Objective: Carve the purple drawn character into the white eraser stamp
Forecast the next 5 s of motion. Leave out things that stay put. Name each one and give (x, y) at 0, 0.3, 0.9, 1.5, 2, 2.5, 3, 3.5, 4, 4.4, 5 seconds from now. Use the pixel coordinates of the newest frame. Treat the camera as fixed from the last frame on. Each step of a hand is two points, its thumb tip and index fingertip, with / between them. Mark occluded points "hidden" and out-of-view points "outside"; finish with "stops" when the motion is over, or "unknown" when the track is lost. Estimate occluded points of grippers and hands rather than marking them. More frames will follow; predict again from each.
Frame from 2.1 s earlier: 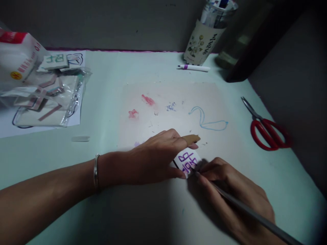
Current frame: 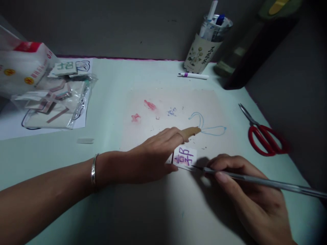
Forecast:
white eraser stamp with purple character: (184, 157) (184, 166) (184, 165) (184, 166) (184, 166) (184, 167) (184, 166) (184, 167) (186, 169) (187, 169) (193, 182)
silver carving knife: (262, 181) (259, 173) (248, 177) (251, 184) (252, 183) (250, 202) (221, 210) (213, 212) (228, 228) (283, 187) (259, 176)
left hand: (177, 165)/(200, 131) (176, 170)/(200, 135) (176, 170)/(197, 137) (176, 171)/(198, 138) (176, 172)/(199, 138) (177, 172)/(197, 138) (176, 169)/(198, 141) (177, 170)/(199, 142) (181, 166)/(199, 142) (186, 190)/(193, 139) (184, 190)/(199, 155)
right hand: (216, 171)/(213, 171) (212, 164)/(210, 165) (200, 168)/(199, 171) (197, 171)/(195, 172) (198, 170)/(196, 175) (199, 177)/(199, 184) (196, 187)/(186, 188) (197, 191)/(185, 190) (193, 186)/(188, 194) (222, 172)/(220, 172) (211, 172)/(214, 179)

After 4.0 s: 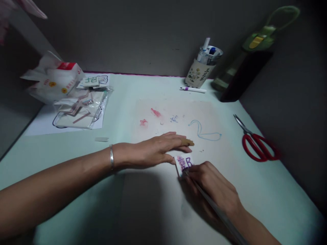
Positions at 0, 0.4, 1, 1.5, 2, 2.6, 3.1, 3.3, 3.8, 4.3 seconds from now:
white eraser stamp with purple character: (184, 165) (186, 166) (191, 177) (191, 176) (191, 176) (191, 176) (191, 177) (191, 176) (191, 176) (193, 170)
silver carving knife: (217, 210) (257, 175) (241, 169) (241, 172) (242, 177) (242, 176) (248, 194) (247, 193) (248, 192) (274, 169)
left hand: (180, 162)/(196, 143) (185, 185)/(191, 141) (183, 185)/(196, 154) (184, 185)/(197, 152) (183, 184)/(196, 153) (183, 183)/(196, 156) (184, 183)/(195, 159) (183, 183)/(195, 158) (183, 182)/(193, 159) (183, 178)/(195, 142)
right hand: (190, 179)/(185, 184) (213, 166)/(212, 166) (205, 167)/(207, 173) (204, 168)/(206, 175) (203, 171)/(205, 178) (203, 170)/(207, 180) (203, 176)/(210, 187) (204, 177)/(209, 186) (203, 175)/(209, 184) (228, 153)/(223, 151)

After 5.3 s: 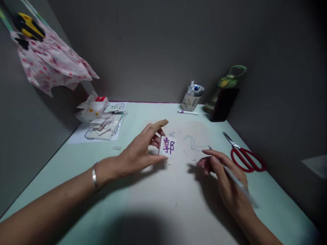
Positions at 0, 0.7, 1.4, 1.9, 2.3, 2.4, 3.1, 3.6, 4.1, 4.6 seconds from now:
white eraser stamp with purple character: (168, 146) (185, 169) (188, 168) (187, 168) (184, 169) (183, 169) (181, 170) (176, 173) (174, 173) (173, 172)
silver carving knife: (233, 177) (220, 186) (217, 191) (214, 193) (209, 193) (210, 191) (214, 187) (208, 187) (219, 179) (212, 177)
left hand: (166, 159)/(169, 124) (181, 181)/(179, 144) (180, 162)/(182, 158) (181, 162)/(187, 138) (178, 163)/(188, 141) (177, 164)/(187, 141) (155, 167)/(155, 138) (170, 183)/(169, 146) (168, 183)/(171, 151) (167, 185)/(169, 154)
right hand: (210, 156)/(202, 154) (194, 172)/(202, 176) (195, 176)/(205, 183) (194, 177)/(203, 184) (190, 180)/(199, 187) (190, 178)/(199, 185) (188, 174)/(201, 179) (184, 176)/(196, 180) (200, 163)/(190, 159) (184, 169)/(186, 173)

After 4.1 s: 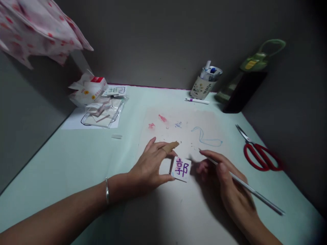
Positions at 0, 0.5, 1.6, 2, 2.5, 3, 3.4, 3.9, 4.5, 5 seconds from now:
white eraser stamp with purple character: (181, 169) (180, 167) (180, 168) (181, 169) (181, 168) (178, 165) (176, 174) (179, 179) (180, 175) (180, 174)
silver carving knife: (240, 182) (229, 178) (227, 177) (227, 177) (225, 178) (231, 177) (230, 181) (229, 181) (226, 189) (223, 187)
left hand: (174, 178)/(179, 144) (172, 180)/(176, 146) (174, 178)/(178, 151) (174, 178)/(177, 155) (175, 177)/(176, 155) (172, 169)/(179, 146) (174, 182)/(182, 147) (174, 185)/(184, 153) (173, 185)/(179, 150) (175, 186)/(179, 150)
right hand: (216, 161)/(201, 155) (194, 165)/(196, 169) (191, 165)/(194, 171) (191, 166)/(196, 174) (191, 166)/(195, 175) (195, 164)/(197, 169) (192, 170)/(196, 176) (191, 168)/(195, 175) (189, 175)/(192, 180) (187, 170)/(190, 176)

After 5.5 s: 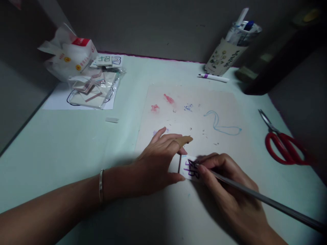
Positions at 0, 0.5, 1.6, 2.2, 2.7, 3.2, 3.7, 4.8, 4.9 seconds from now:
white eraser stamp with purple character: (191, 167) (191, 168) (191, 167) (191, 167) (191, 168) (192, 171) stops
silver carving knife: (260, 197) (260, 200) (261, 200) (262, 200) (258, 195) (257, 193) (257, 198) (261, 210) (261, 211)
left hand: (183, 179)/(192, 141) (184, 179)/(192, 141) (185, 177)/(193, 142) (185, 179)/(193, 141) (185, 179)/(192, 142) (185, 187)/(192, 148) (184, 177)/(209, 155) (187, 182)/(200, 154) (187, 183)/(201, 156)
right hand: (201, 165)/(203, 172) (201, 167)/(202, 174) (201, 168)/(205, 176) (201, 169)/(205, 178) (202, 168)/(206, 177) (201, 171)/(205, 180) (201, 174)/(206, 185) (201, 177)/(204, 189) (200, 178)/(205, 190)

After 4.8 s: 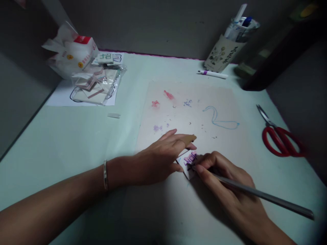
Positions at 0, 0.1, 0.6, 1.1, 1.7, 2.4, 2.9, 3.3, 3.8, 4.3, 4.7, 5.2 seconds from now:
white eraser stamp with purple character: (189, 163) (189, 163) (190, 162) (189, 157) (185, 157) (187, 158) (185, 159) stops
silver carving knife: (251, 191) (251, 191) (252, 193) (250, 188) (250, 183) (257, 194) (253, 198) (251, 202) (250, 203) (250, 204) (249, 205) (247, 204)
left hand: (186, 172)/(198, 145) (186, 172)/(199, 146) (185, 169)/(200, 145) (190, 173)/(194, 137) (181, 163)/(199, 135) (180, 161)/(196, 139) (178, 162)/(193, 139) (176, 159)/(194, 140) (177, 159)/(194, 140) (177, 160)/(194, 141) (178, 161)/(193, 140) (177, 162)/(190, 140)

